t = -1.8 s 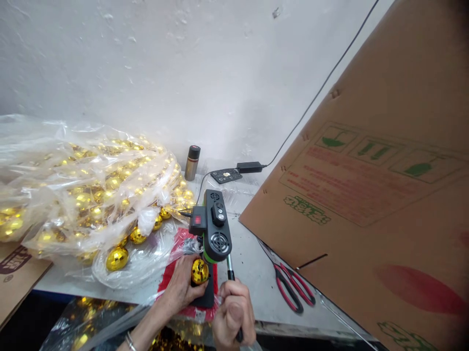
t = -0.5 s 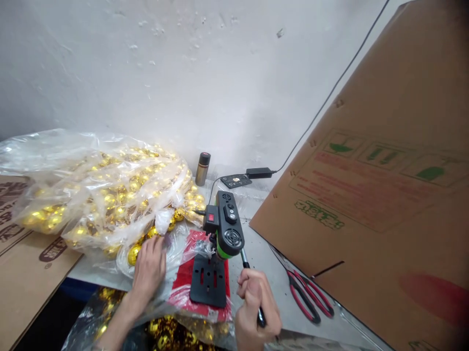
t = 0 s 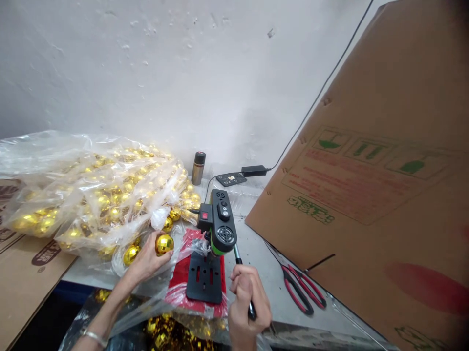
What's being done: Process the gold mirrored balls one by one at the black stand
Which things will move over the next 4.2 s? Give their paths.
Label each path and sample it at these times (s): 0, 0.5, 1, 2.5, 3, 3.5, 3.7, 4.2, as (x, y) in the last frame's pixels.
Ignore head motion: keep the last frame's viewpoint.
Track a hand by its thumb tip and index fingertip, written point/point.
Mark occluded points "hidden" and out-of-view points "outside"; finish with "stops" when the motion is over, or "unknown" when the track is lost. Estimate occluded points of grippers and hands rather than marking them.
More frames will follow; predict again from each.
gold mirrored ball: (164, 245) (202, 266) (205, 265) (209, 267) (206, 268) (205, 271) (201, 283) hidden
black-handled drill stand lever: (245, 287) (250, 283) (249, 286) (241, 287) (234, 291) (253, 277) (249, 282) (244, 288)
left hand: (169, 247)/(165, 236) (204, 273)/(201, 255) (204, 275)/(204, 255) (208, 284)/(208, 263) (210, 283)/(209, 262) (211, 285)/(211, 261) (201, 302)/(197, 267) (138, 261)/(145, 245)
right hand: (241, 275)/(232, 297) (245, 271)/(234, 291) (243, 276)/(231, 292) (242, 296)/(226, 304) (238, 293)/(222, 302) (251, 261)/(237, 280) (247, 263)/(238, 283) (244, 274)/(233, 287)

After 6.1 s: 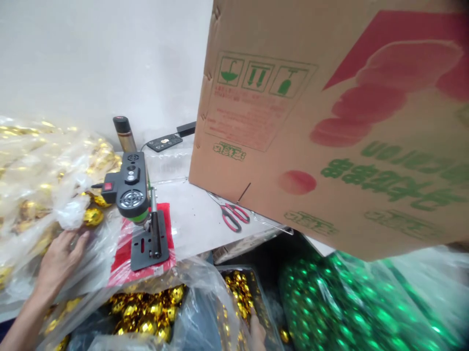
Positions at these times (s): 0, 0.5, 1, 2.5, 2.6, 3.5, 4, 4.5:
gold mirrored ball: hidden hidden (106, 259) (150, 238) (152, 239) stops
black-handled drill stand lever: (155, 229) (155, 229) (155, 229) (155, 229) (155, 229) (166, 241) stops
left hand: (89, 235)/(88, 235) (108, 220)/(104, 208) (115, 255)/(129, 245) (157, 241)/(154, 228) (160, 241)/(156, 228) (165, 244)/(162, 233) stops

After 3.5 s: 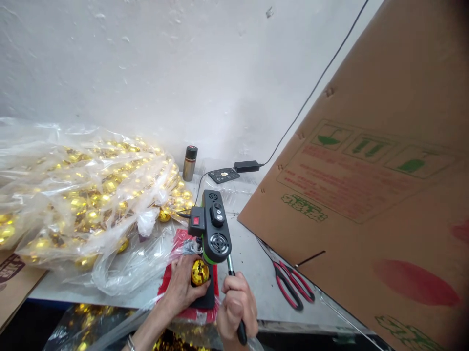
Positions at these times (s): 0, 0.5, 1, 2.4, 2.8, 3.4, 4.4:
gold mirrored ball: (165, 214) (165, 214) (165, 214) (164, 213) (170, 228) (180, 268) (193, 274)
black-handled drill stand lever: (235, 296) (234, 297) (234, 298) (237, 298) (238, 303) (246, 294) (243, 297)
left hand: (203, 280)/(201, 265) (203, 280)/(202, 264) (202, 281)/(201, 261) (164, 220)/(171, 210) (173, 234)/(171, 223) (185, 260)/(183, 249) (194, 280)/(192, 260)
right hand: (234, 297)/(220, 305) (234, 296)/(220, 306) (233, 297)/(219, 306) (233, 284)/(219, 300) (235, 285)/(221, 308) (241, 270)/(225, 290) (237, 276)/(224, 292)

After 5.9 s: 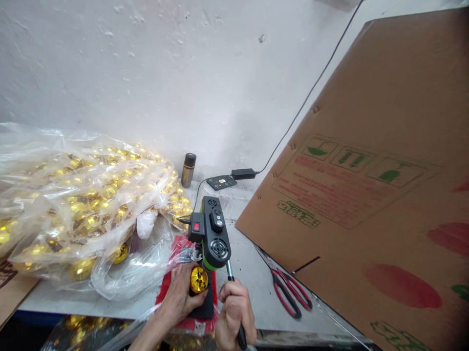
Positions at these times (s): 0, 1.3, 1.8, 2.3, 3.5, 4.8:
gold mirrored ball: (199, 280) (201, 279) (192, 299) hidden hidden hidden
gold mirrored ball: hidden hidden hidden hidden (187, 272) (197, 279)
black-handled drill stand lever: (235, 303) (224, 303) (249, 296) (243, 300) (246, 298) (235, 308)
left hand: (199, 290)/(199, 269) (201, 290)/(202, 269) (185, 297)/(185, 267) unknown
right hand: (232, 301)/(218, 311) (222, 305)/(211, 311) (245, 269)/(235, 297) (242, 282)/(225, 300) (240, 275)/(227, 299) (232, 300)/(219, 314)

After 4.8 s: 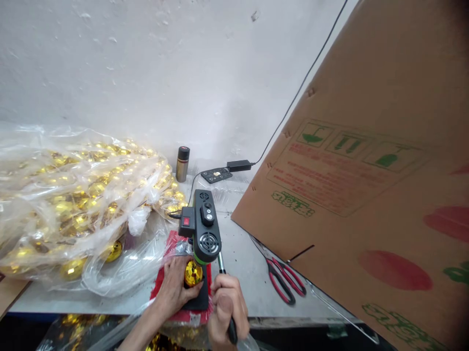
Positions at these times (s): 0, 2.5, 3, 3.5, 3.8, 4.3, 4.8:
gold mirrored ball: hidden hidden (169, 267) (186, 271) (189, 270) (193, 273) (193, 274)
right hand: (224, 294)/(210, 308) (225, 281)/(208, 298) (225, 279)/(211, 297) (225, 282)/(210, 297) (225, 282)/(212, 299) (224, 285)/(211, 301) (223, 296)/(210, 307)

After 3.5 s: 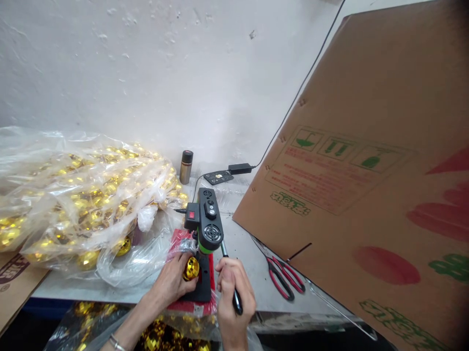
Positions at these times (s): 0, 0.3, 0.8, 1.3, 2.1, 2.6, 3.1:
black-handled drill stand lever: (232, 284) (231, 283) (233, 289) (230, 292) (229, 291) (223, 291) (239, 277)
left hand: (192, 277)/(194, 258) (194, 277)/(196, 260) (201, 279)/(199, 263) (199, 281)/(199, 264) (198, 279)/(198, 265) (202, 279)/(199, 263) (198, 279)/(198, 261)
right hand: (227, 268)/(214, 281) (227, 268)/(216, 282) (226, 272)/(215, 286) (226, 282)/(213, 293) (226, 283)/(214, 293) (219, 288)/(207, 296) (230, 264)/(218, 276)

